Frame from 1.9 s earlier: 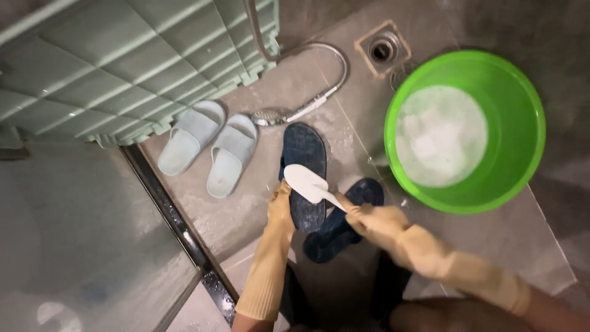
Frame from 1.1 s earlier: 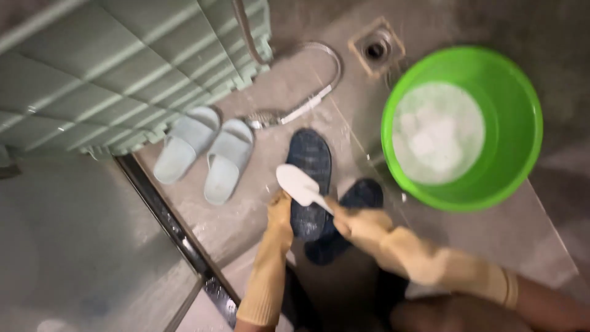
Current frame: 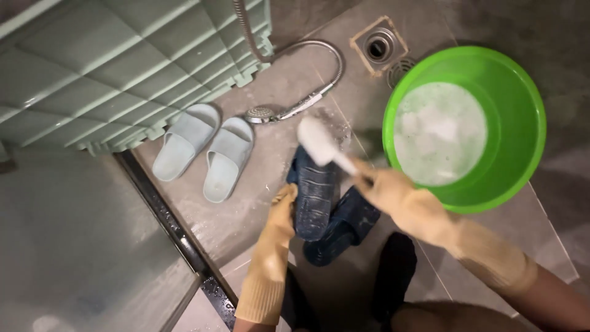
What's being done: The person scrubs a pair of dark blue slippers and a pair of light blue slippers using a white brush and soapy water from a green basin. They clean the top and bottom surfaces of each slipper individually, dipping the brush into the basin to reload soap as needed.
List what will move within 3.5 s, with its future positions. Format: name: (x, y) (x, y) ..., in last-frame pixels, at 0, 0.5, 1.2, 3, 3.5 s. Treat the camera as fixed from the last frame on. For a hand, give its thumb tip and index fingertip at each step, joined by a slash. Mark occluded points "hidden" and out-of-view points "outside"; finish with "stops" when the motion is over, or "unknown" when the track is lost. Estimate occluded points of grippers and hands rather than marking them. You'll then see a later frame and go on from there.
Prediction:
white scrub brush: (328, 151) (333, 140) (318, 195) (440, 140) (443, 135)
dark blue slipper: (313, 189) (308, 191) (300, 174) (341, 200) (341, 200)
left hand: (298, 183)/(295, 182) (303, 181)/(297, 178) (290, 182)/(288, 175) (315, 214)/(314, 197) (249, 197)/(203, 174)
right hand: (359, 187)/(353, 182) (356, 188)/(366, 180) (362, 224)/(351, 200) (452, 164)/(453, 148) (439, 158)/(444, 152)

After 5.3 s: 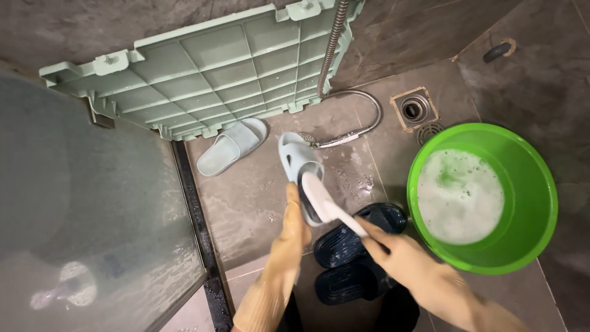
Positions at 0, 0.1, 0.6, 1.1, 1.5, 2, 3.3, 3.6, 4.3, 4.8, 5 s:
white scrub brush: (329, 208) (331, 195) (314, 206) (320, 219) (328, 191) (326, 186) (331, 181) (332, 186) (331, 207) (355, 186) (341, 214)
light blue slipper: (302, 177) (305, 181) (285, 169) (283, 173) (291, 169) (296, 170) (303, 178) (305, 183) (303, 181) (317, 205) (300, 188)
left hand: (257, 199)/(300, 195) (284, 192)/(316, 195) (275, 175)/(280, 176) (251, 202)/(273, 194) (280, 195)/(277, 184) (298, 206)/(296, 187) (294, 209)/(300, 195) (294, 197)/(313, 201) (285, 194)/(300, 185) (288, 210)/(314, 222) (281, 199)/(306, 203)
right hand: (366, 240)/(355, 217) (358, 223)/(351, 206) (348, 229)/(351, 228) (352, 245)/(346, 230) (356, 240)/(349, 220) (346, 215)/(348, 205) (354, 213)/(348, 198) (350, 216)/(345, 201) (362, 242)/(353, 221) (389, 224)/(383, 207) (373, 246)/(368, 220)

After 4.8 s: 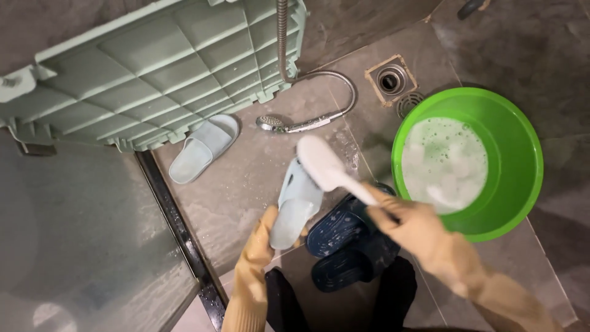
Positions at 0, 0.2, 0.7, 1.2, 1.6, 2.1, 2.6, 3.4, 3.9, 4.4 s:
white scrub brush: (336, 175) (324, 206) (321, 200) (330, 184) (323, 183) (330, 199) (330, 193) (381, 191) (451, 168) (424, 172)
light blue slipper: (298, 201) (278, 185) (302, 198) (292, 191) (292, 205) (277, 201) (289, 198) (281, 206) (259, 192) (251, 187)
left hand: (266, 213)/(297, 219) (258, 201)/(287, 200) (289, 198)/(285, 193) (285, 189)/(279, 187) (279, 210)/(269, 196) (275, 199)/(278, 193) (284, 198)/(288, 202) (276, 200)/(279, 199) (273, 207)/(239, 192) (264, 212)/(248, 194)
right hand: (374, 212)/(366, 193) (361, 236)/(353, 208) (358, 233)/(349, 207) (363, 229)/(357, 201) (358, 217)/(350, 194) (363, 228)/(353, 203) (364, 228)/(355, 204) (409, 233)/(404, 208) (482, 213)/(465, 198) (453, 213)/(441, 193)

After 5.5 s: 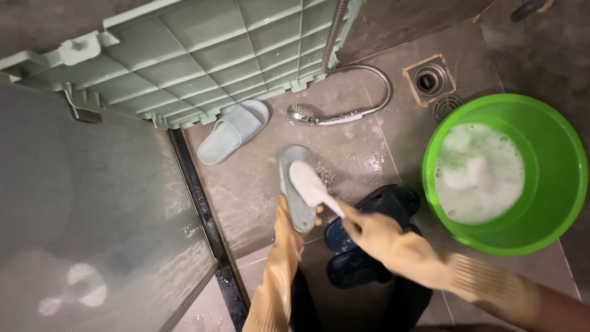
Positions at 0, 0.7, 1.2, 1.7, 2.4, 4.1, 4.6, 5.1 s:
white scrub brush: (318, 193) (296, 191) (298, 161) (302, 163) (296, 158) (310, 205) (307, 214) (295, 211)
light blue slipper: (298, 188) (293, 177) (294, 185) (294, 188) (291, 183) (279, 164) stops
left hand: (279, 195)/(305, 193) (274, 185)/(286, 187) (284, 187)/(300, 188) (277, 195)/(286, 189) (273, 204)/(280, 190) (275, 182)/(295, 177) (269, 181)/(288, 175) (269, 179)/(296, 174)
right hand: (346, 213)/(344, 206) (326, 219)/(316, 199) (327, 194)/(324, 177) (326, 192)/(334, 219) (306, 226)/(314, 221) (332, 248)/(337, 224) (328, 260)/(333, 234) (320, 245)/(324, 228)

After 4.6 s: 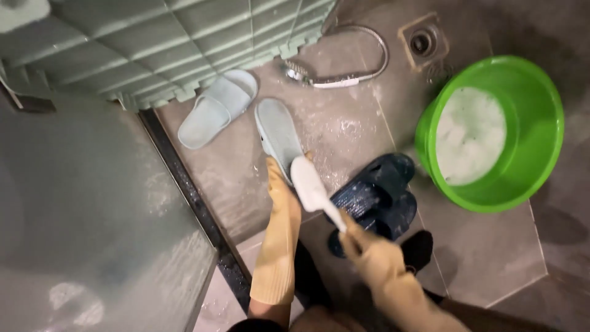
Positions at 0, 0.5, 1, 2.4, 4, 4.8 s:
white scrub brush: (317, 196) (306, 195) (318, 145) (307, 174) (349, 176) (456, 146)
light blue slipper: (279, 142) (284, 144) (289, 161) (286, 176) (285, 176) (318, 166)
left hand: (271, 164)/(288, 155) (270, 162)/(298, 153) (269, 166)/(293, 158) (280, 185)/(282, 180) (281, 186)/(281, 181) (325, 172)/(323, 165)
right hand: (345, 241)/(345, 214) (338, 228)/(337, 209) (340, 203)/(336, 181) (354, 183)/(362, 181) (405, 182)/(407, 163) (479, 177)/(469, 163)

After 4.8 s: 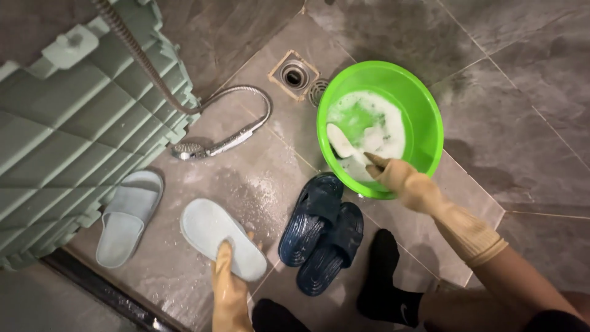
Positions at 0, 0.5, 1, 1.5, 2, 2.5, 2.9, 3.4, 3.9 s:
white scrub brush: (350, 150) (351, 147) (231, 242) (218, 213) (215, 239) (226, 222) (236, 221) (239, 232) (285, 269)
light blue slipper: (222, 239) (224, 246) (227, 243) (236, 242) (236, 241) (225, 244) (229, 245) (215, 258) (225, 247)
left hand: (226, 244)/(233, 232) (223, 249)/(225, 248) (229, 243)/(228, 248) (242, 239)/(239, 248) (241, 244)/(232, 251) (227, 246)/(226, 248) (232, 246)/(225, 248) (206, 259)/(218, 252) (199, 263)/(230, 247)
right hand: (378, 169)/(370, 158) (350, 200)/(359, 175) (258, 265)/(258, 252) (247, 240)/(247, 226) (252, 262)/(256, 255) (257, 253)/(248, 232) (262, 257)/(261, 236) (264, 259)/(263, 239) (319, 303)/(313, 275)

